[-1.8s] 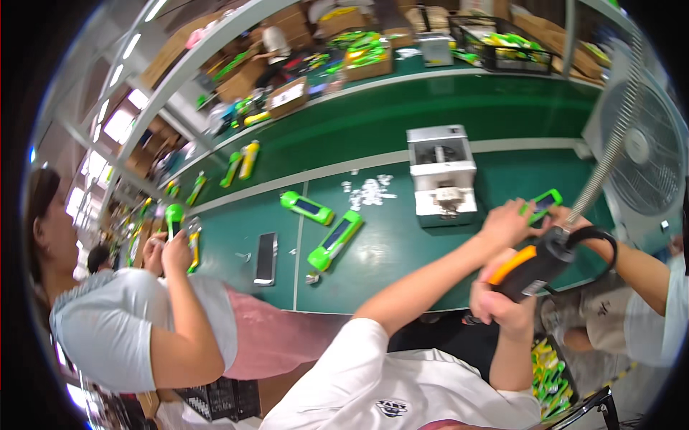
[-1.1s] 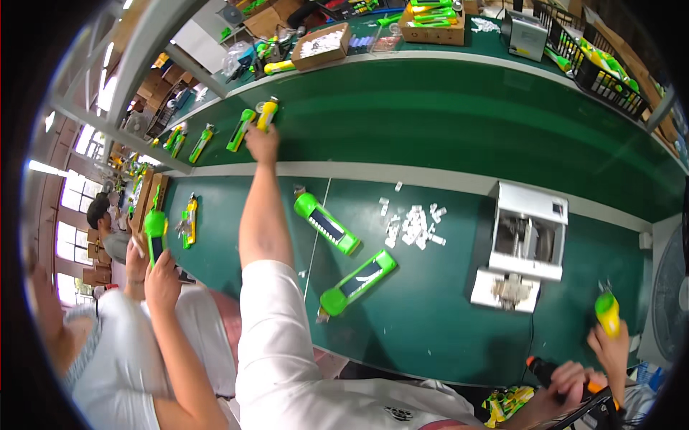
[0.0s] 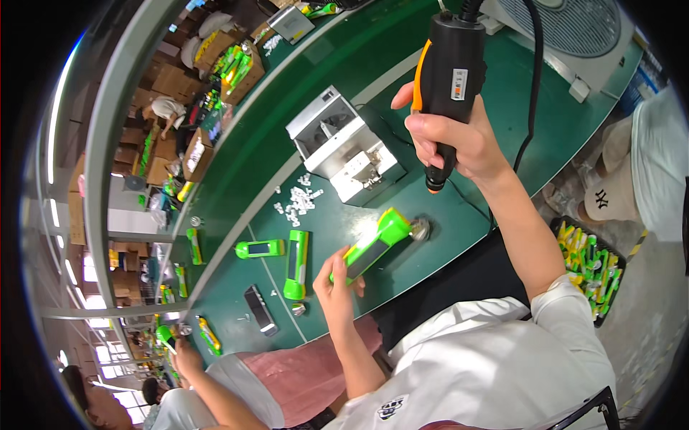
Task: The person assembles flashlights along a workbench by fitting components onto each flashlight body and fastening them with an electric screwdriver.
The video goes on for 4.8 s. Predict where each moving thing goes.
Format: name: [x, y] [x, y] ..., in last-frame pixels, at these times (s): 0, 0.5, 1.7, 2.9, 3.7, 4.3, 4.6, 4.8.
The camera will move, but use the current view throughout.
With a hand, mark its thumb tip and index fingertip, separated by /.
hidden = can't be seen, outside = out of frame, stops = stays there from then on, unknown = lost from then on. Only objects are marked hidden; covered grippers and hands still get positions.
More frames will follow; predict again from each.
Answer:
black and orange electric screwdriver: [449, 91] [417, 100] [395, 91] [371, 115] [325, 113] [353, 128] [355, 130] [357, 134]
green and yellow solar flashlight: [371, 247] [391, 221] [306, 263] [374, 236] [366, 238] stops
left hand: [337, 257]/[348, 249] [368, 231]/[362, 223] [337, 268]/[274, 258] [400, 236]/[390, 211] [397, 230]/[384, 213] stops
right hand: [412, 122]/[400, 106] [390, 123]/[377, 103] [410, 73]/[360, 101] [343, 136]/[337, 115] [307, 133]/[302, 123] [336, 159]/[330, 143] [337, 164]/[332, 148] [339, 172]/[336, 155]

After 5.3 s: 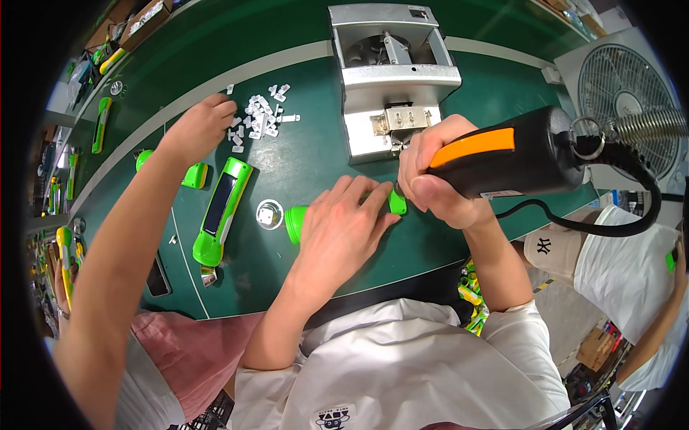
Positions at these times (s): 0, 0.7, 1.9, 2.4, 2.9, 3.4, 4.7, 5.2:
black and orange electric screwdriver: [497, 159] [493, 160] [466, 29] [541, 155] [527, 167] [521, 184] [492, 187] [566, 194]
right hand: [407, 176]/[426, 149] [408, 172]/[427, 151] [395, 35]/[399, 21] [482, 162]/[466, 116] [463, 178]/[460, 141] [459, 183]/[461, 147] [413, 197]/[432, 183] [507, 191]/[514, 150]

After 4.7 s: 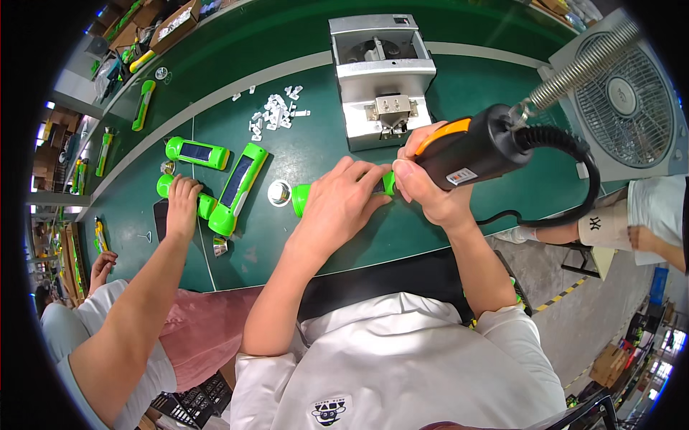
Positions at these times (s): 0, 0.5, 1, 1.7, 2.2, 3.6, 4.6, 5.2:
black and orange electric screwdriver: [465, 153] [533, 148] [548, 147] [550, 115] [497, 84] [454, 105] [452, 147] [443, 153]
green and yellow solar flashlight: [347, 190] [354, 189] [380, 178] [375, 185] [374, 182] [372, 176] stops
left hand: [381, 201]/[383, 172] [390, 198]/[395, 169] [361, 201]/[375, 166] [352, 205]/[352, 177] [353, 205]/[353, 178] [370, 193]/[367, 173] [366, 193]/[367, 166] [364, 197]/[365, 169]
right hand: [395, 164]/[410, 150] [467, 143]/[474, 111] [541, 119]/[527, 98] [545, 102]/[518, 63] [457, 74]/[463, 46] [393, 127]/[397, 95] [363, 170]/[380, 142] [356, 174]/[371, 147]

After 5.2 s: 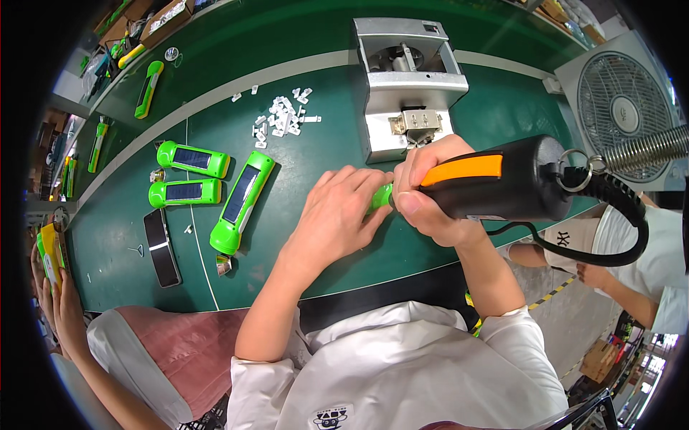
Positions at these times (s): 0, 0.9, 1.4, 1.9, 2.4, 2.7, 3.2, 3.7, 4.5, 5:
black and orange electric screwdriver: [484, 183] [544, 188] [548, 126] [503, 51] [486, 91] [483, 98] [484, 101] [476, 101] [465, 99] [440, 112]
green and yellow solar flashlight: [385, 195] [394, 186] [403, 173] [402, 177] [393, 180] [390, 182] [389, 181] [388, 181] [382, 189] [383, 195]
left hand: [381, 213]/[384, 184] [387, 210]/[388, 183] [391, 210]/[390, 180] [393, 208]/[390, 175] [391, 209]/[389, 168] stops
right hand: [390, 198]/[411, 171] [500, 185]/[504, 138] [511, 111]/[515, 81] [453, 50]/[439, 34] [420, 108]/[416, 77] [412, 121]/[417, 92] [416, 120]/[420, 88] [397, 130]/[409, 99] [385, 130]/[393, 106] [378, 143]/[386, 116]

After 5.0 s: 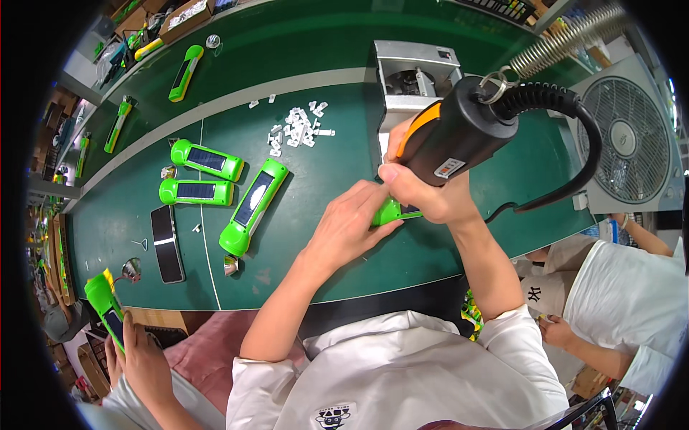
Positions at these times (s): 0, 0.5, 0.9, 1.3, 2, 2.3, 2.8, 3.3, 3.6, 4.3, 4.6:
black and orange electric screwdriver: [450, 138] [464, 162] [468, 155] [471, 158] [567, 172] [601, 211] [592, 267] [581, 227] [587, 187] [546, 134] [544, 143]
green and yellow solar flashlight: [394, 210] [391, 213] [392, 212] [393, 212] [418, 207] [487, 217] [530, 164] [557, 134] stops
green and yellow solar flashlight: [185, 73] [185, 73] [185, 73] [185, 73] [185, 73] [185, 73] [185, 73] [199, 67] [205, 50] [334, 268] [381, 220]
left hand: [396, 223]/[398, 183] [398, 225]/[393, 193] [398, 226]/[394, 191] [397, 226]/[393, 190] [390, 212]/[390, 185] [407, 208]/[405, 183] [511, 173]/[520, 151] [204, 83]/[186, 77] [200, 73]/[178, 66] [381, 245]/[336, 231] [417, 233]/[428, 200]
right hand: [393, 162]/[402, 139] [400, 180]/[408, 150] [399, 178]/[415, 158] [399, 180]/[417, 160] [527, 158]/[523, 128] [586, 200]/[581, 177] [586, 280]/[581, 248] [567, 223]/[567, 202] [581, 186]/[579, 156] [515, 116]/[509, 96] [483, 126]/[489, 107]

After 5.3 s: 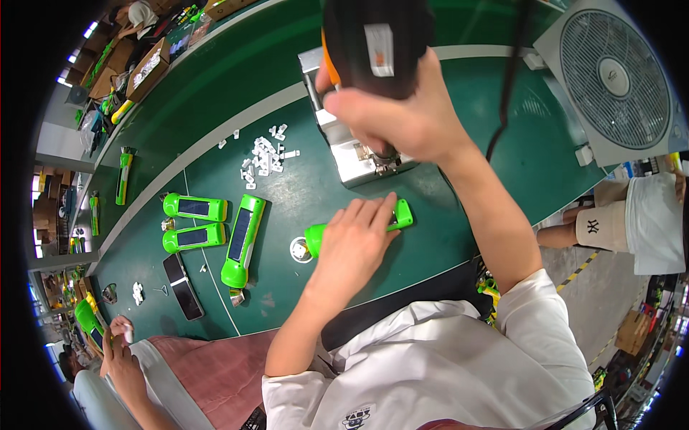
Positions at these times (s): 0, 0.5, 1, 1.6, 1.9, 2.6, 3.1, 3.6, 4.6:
black and orange electric screwdriver: [377, 59] [482, 110] [474, 126] [466, 165] [470, 164] [487, 136] [451, 79] [480, 151] [467, 181]
green and yellow solar flashlight: [360, 227] [357, 229] [358, 229] [355, 229] [355, 231] [346, 226] stops
right hand: [334, 109]/[332, 86] [442, 132]/[419, 93] [416, 153]/[411, 126] [402, 194]/[409, 178] [408, 194]/[407, 161] [440, 135]/[443, 91] [394, 102]/[376, 68] [423, 176]/[419, 143] [395, 213]/[408, 189]

